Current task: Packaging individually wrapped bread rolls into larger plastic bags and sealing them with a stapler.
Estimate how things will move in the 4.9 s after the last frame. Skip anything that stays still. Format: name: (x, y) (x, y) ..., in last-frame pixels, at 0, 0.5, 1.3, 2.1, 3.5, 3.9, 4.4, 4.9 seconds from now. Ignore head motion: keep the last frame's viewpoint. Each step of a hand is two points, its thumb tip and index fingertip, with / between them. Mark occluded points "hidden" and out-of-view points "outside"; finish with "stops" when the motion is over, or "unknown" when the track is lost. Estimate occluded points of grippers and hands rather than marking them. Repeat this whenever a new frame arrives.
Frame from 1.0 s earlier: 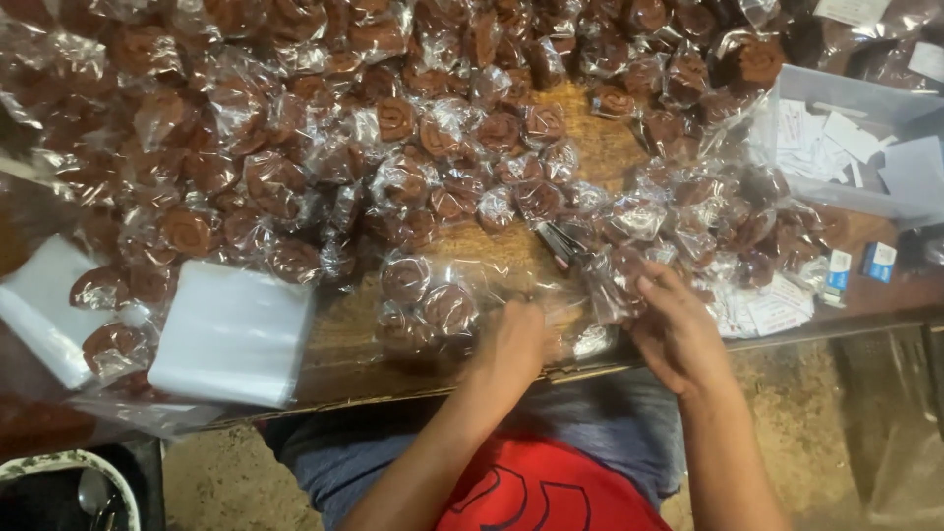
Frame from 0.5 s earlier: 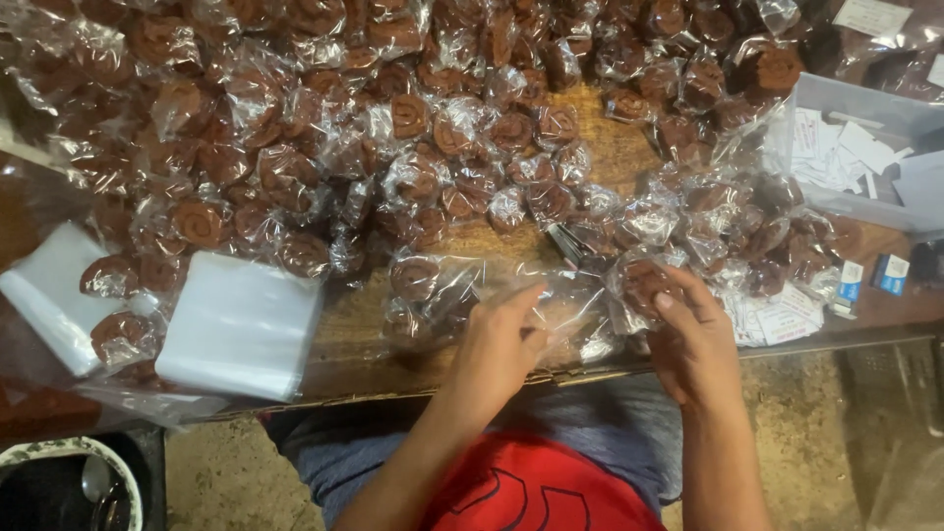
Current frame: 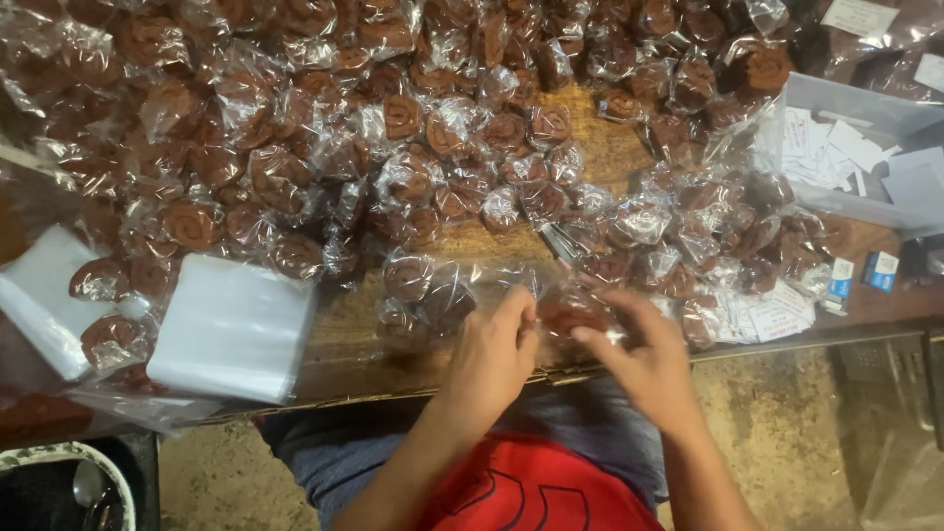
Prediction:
wrapped brown bread roll: (572, 313) (547, 316) (498, 277) hidden hidden hidden hidden hidden
left hand: (526, 332)/(532, 326) (531, 367)/(539, 290) (498, 311)/(493, 256) (530, 259)/(534, 266) (497, 322)/(514, 275) (490, 323)/(505, 271) (480, 312)/(506, 266) (475, 310)/(505, 267)
right hand: (574, 340)/(594, 299) (553, 343)/(557, 299) (498, 291)/(518, 303) (506, 280)/(496, 273) (531, 268)/(513, 293) (592, 233)/(591, 242) (673, 111)/(657, 106) (606, 121)/(613, 107)

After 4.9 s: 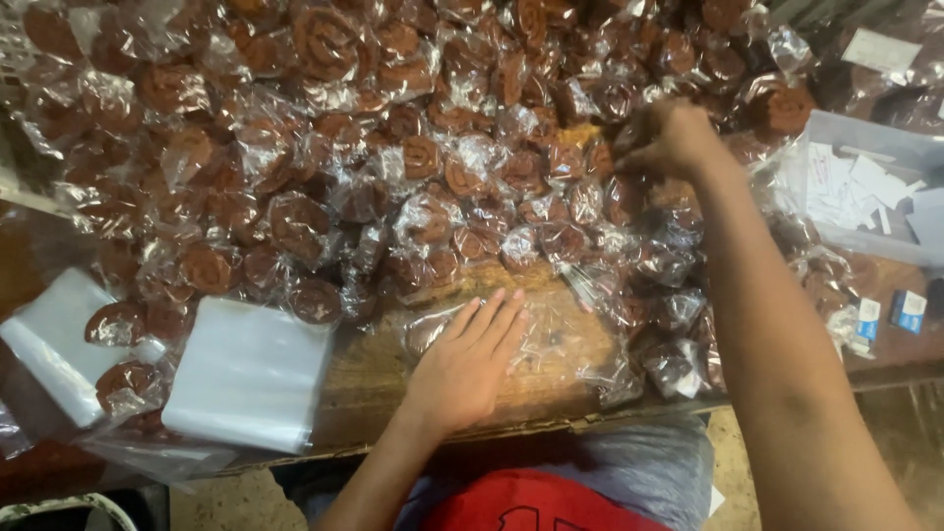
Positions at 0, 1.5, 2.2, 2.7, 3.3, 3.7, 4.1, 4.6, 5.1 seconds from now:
large clear plastic bag of rolls: (494, 336) (494, 336) (494, 336) (494, 336) (494, 336) (491, 343) (490, 350) (489, 352) (490, 361)
wrapped brown bread roll: (594, 156) (594, 156) (562, 168) (610, 135) (664, 165) (695, 238) (638, 332) (614, 346) (526, 384)
left hand: (497, 356)/(528, 313) (511, 366)/(527, 313) (512, 366)/(528, 312) (508, 366)/(526, 312) (522, 376)/(528, 313) (645, 371)/(615, 370) (578, 396)/(587, 323) (581, 419)/(598, 324) (588, 435)/(636, 352)
right hand: (630, 162)/(637, 149) (623, 244)/(634, 214) (546, 203)/(548, 176) (584, 144)/(602, 115) (616, 194)/(619, 158) (706, 246)/(704, 212) (656, 338)/(660, 307) (590, 371)/(593, 330) (557, 383)/(551, 368)

